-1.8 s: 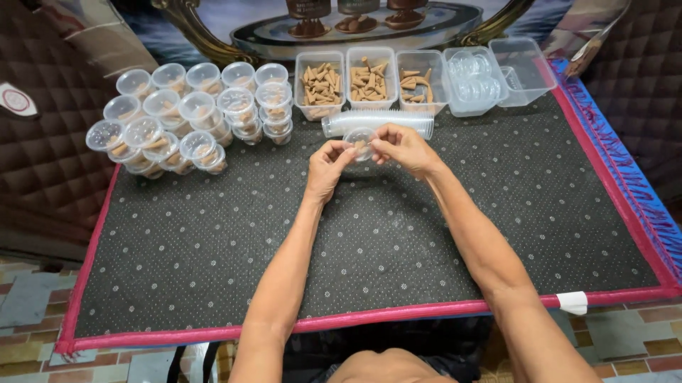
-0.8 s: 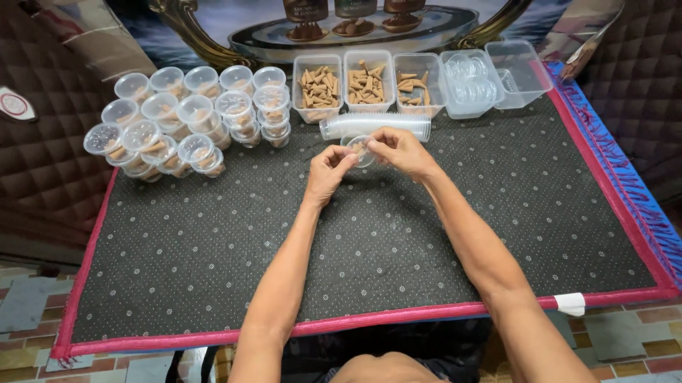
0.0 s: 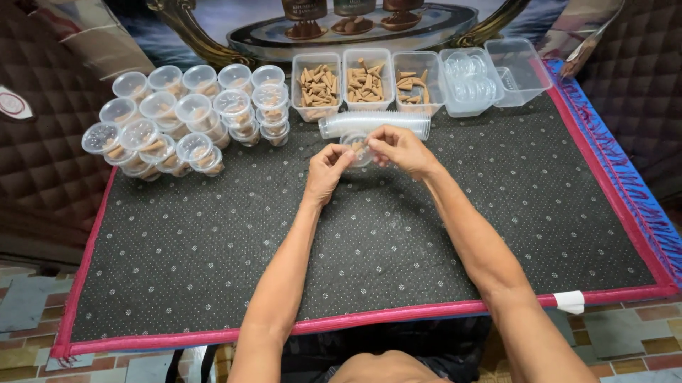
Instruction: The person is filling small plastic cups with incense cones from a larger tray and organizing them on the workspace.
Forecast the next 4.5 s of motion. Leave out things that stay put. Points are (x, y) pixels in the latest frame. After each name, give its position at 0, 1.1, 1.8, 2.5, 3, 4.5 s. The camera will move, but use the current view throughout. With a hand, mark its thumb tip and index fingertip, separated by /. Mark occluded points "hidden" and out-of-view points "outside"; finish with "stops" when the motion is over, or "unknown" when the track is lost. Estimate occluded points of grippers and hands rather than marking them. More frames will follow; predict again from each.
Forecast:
small clear plastic cup with incense cones: (358, 153) (358, 153) (355, 149) (335, 140) (354, 145) (357, 153)
clear round plastic lid: (357, 148) (370, 131) (372, 141) (370, 142) (357, 144) (357, 150)
left hand: (356, 150)/(353, 149) (351, 150)/(341, 140) (367, 164)/(345, 137) (350, 148)/(325, 125) (361, 156)/(343, 121) (352, 140)/(355, 132)
right hand: (369, 143)/(367, 140) (385, 125)/(383, 122) (384, 134)/(381, 124) (383, 137)/(382, 128) (370, 147)/(372, 140) (361, 140)/(363, 134)

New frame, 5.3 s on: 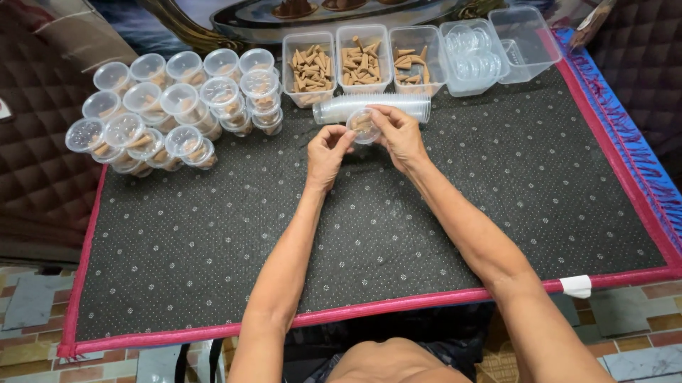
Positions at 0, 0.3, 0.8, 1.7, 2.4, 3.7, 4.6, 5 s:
small clear plastic cup with incense cones: (362, 127) (362, 128) (358, 138) (352, 130) (345, 124) (361, 123) stops
clear round plastic lid: (362, 124) (362, 125) (358, 136) (352, 128) (345, 122) (362, 119) stops
left hand: (356, 130)/(349, 127) (351, 127)/(343, 116) (348, 125)/(348, 111) (343, 119)/(339, 119) (332, 116)/(330, 105) (348, 121)/(343, 116) (353, 129)/(350, 131) (359, 135)/(352, 133)
right hand: (370, 110)/(367, 102) (368, 111)/(366, 104) (358, 119)/(356, 113) (358, 122)/(363, 115) (354, 126)/(360, 115) (366, 115)/(368, 100) (367, 111)/(372, 102) (369, 110)/(373, 102)

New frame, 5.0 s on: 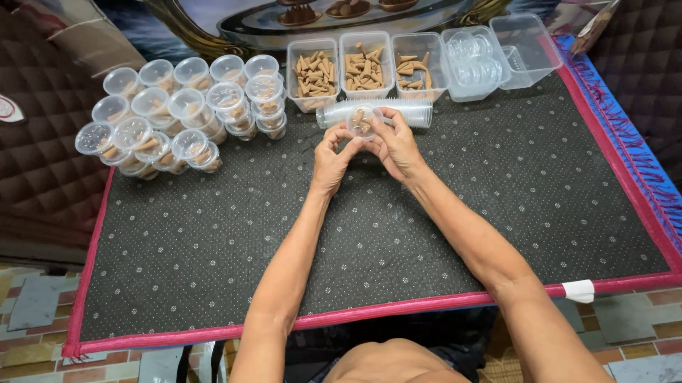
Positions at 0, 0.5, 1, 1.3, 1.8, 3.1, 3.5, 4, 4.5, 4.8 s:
small clear plastic cup with incense cones: (362, 123) (364, 124) (360, 132) (362, 133) (362, 132) (355, 132) stops
clear round plastic lid: (362, 120) (364, 121) (360, 130) (362, 129) (362, 129) (355, 128) stops
left hand: (361, 140)/(355, 138) (356, 132)/(351, 127) (350, 130)/(347, 127) (354, 130)/(355, 133) (352, 127)/(347, 116) (347, 128)/(335, 115) (347, 132)/(335, 115) stops
right hand: (371, 115)/(376, 107) (372, 114)/(375, 109) (366, 121)/(370, 112) (369, 119)/(368, 113) (369, 118)/(367, 113) (356, 139)/(363, 121) (358, 134)/(365, 118) (355, 141)/(365, 123) (362, 130)/(365, 117) (362, 130)/(364, 116)

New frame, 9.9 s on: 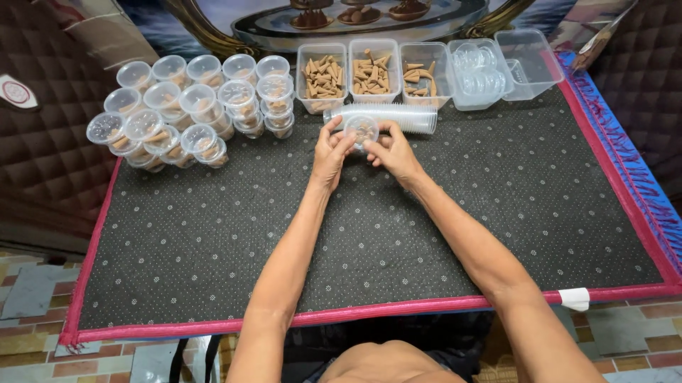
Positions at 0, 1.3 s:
right hand: (364, 142)/(373, 127) (371, 130)/(371, 121)

